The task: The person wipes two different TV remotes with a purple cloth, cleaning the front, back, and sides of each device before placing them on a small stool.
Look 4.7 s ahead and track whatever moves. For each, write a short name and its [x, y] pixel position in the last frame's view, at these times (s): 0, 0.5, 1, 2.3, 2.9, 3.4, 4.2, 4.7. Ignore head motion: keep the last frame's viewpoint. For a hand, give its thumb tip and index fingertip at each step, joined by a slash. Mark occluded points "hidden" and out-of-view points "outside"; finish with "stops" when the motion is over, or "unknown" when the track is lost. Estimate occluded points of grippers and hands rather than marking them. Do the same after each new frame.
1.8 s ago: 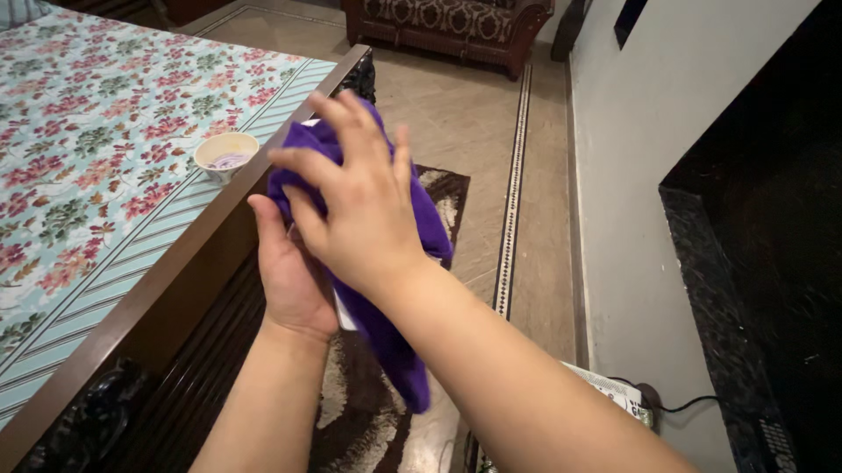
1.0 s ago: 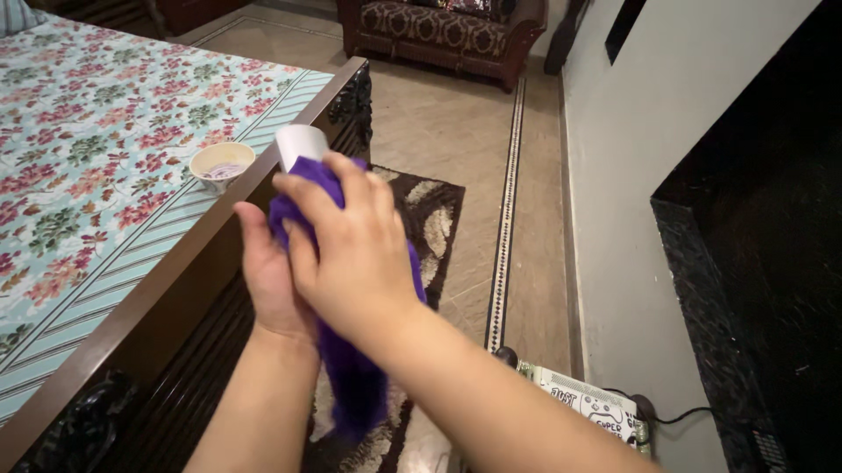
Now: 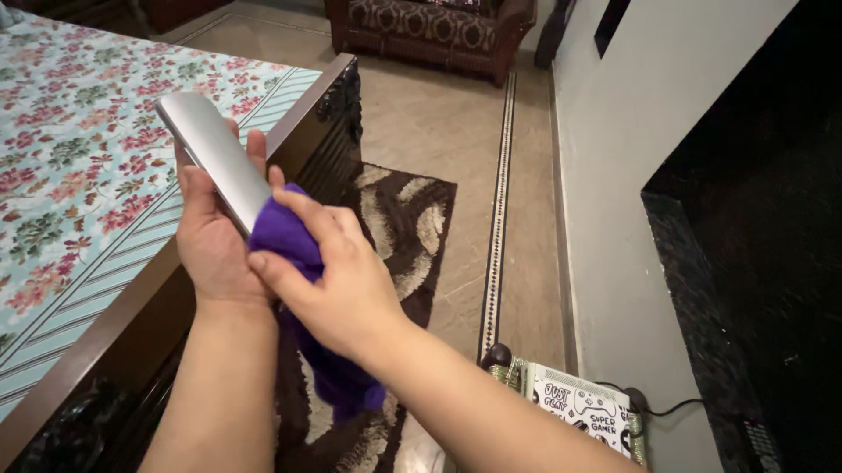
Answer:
silver remote control: [239, 191] [275, 233] [269, 208] [305, 227] [276, 220] [264, 198] [284, 193] [293, 191]
purple cloth: [313, 289] [326, 296] [327, 245] [311, 285] [288, 234] [334, 318] [347, 265] [351, 298]
left hand: [184, 170]/[193, 132] [222, 205]/[267, 174] [226, 185]/[284, 158] [248, 198]/[302, 167] [222, 208]/[279, 166] [226, 180]/[256, 174] [253, 186]/[297, 161] [260, 185]/[305, 165]
right hand: [258, 261]/[282, 191] [288, 288]/[282, 230] [297, 228]/[325, 164] [274, 224]/[251, 170] [273, 266]/[264, 201] [295, 291]/[307, 223] [326, 279]/[298, 230] [335, 274]/[306, 229]

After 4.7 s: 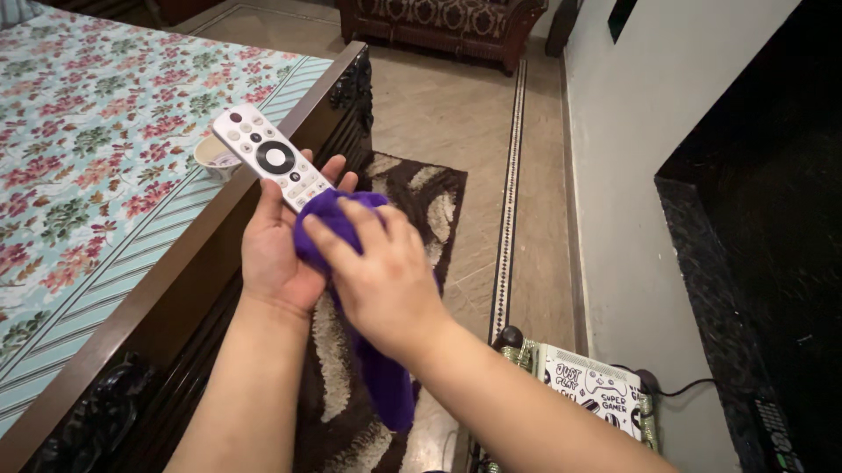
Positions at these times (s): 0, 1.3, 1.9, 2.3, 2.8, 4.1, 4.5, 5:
silver remote control: [297, 184] [320, 205] [315, 208] [311, 210] [318, 199] [335, 179] [369, 199] [450, 233]
purple cloth: [355, 289] [360, 290] [355, 278] [336, 292] [360, 280] [383, 315] [410, 336] [505, 373]
left hand: [264, 178]/[310, 158] [287, 195]/[334, 178] [319, 189]/[352, 164] [266, 191]/[305, 167] [302, 186]/[331, 160] [294, 166]/[334, 138] [332, 184]/[374, 162] [433, 224]/[466, 216]
right hand: [340, 266]/[311, 220] [356, 259]/[329, 213] [319, 177]/[317, 109] [330, 257]/[291, 201] [330, 171]/[310, 109] [359, 252]/[392, 224] [410, 246]/[425, 228] [512, 288]/[524, 271]

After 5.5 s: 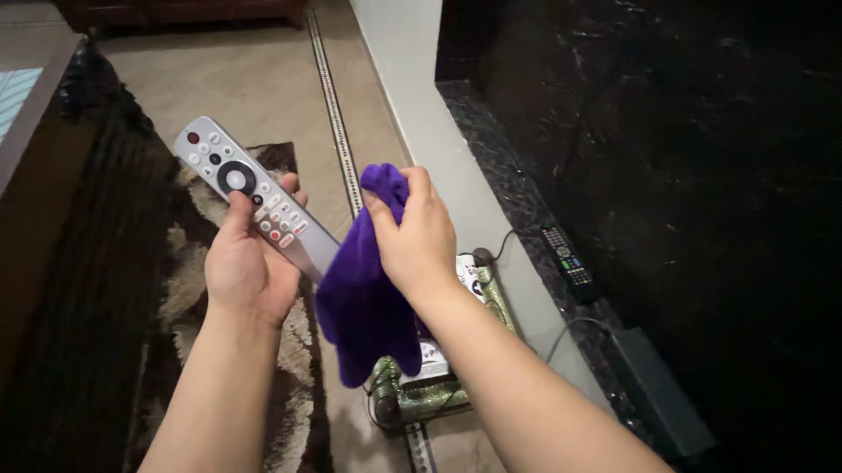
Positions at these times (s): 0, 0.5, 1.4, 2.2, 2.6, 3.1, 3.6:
silver remote control: [261, 201] [396, 235] [437, 193] [506, 241] [537, 274] [544, 273] [546, 259]
purple cloth: [366, 279] [448, 276] [462, 224] [465, 234] [485, 245] [505, 251] [514, 258]
left hand: [232, 193]/[270, 176] [378, 218]/[401, 213] [418, 180]/[436, 188] [460, 206]/[457, 194] [482, 220]/[480, 209] [503, 233]/[500, 223] [511, 241]/[508, 230]
right hand: [369, 194]/[398, 179] [422, 214]/[428, 207] [446, 213]/[464, 195] [505, 246]/[505, 238] [537, 275]/[546, 271] [532, 283]/[555, 275] [541, 280]/[557, 266]

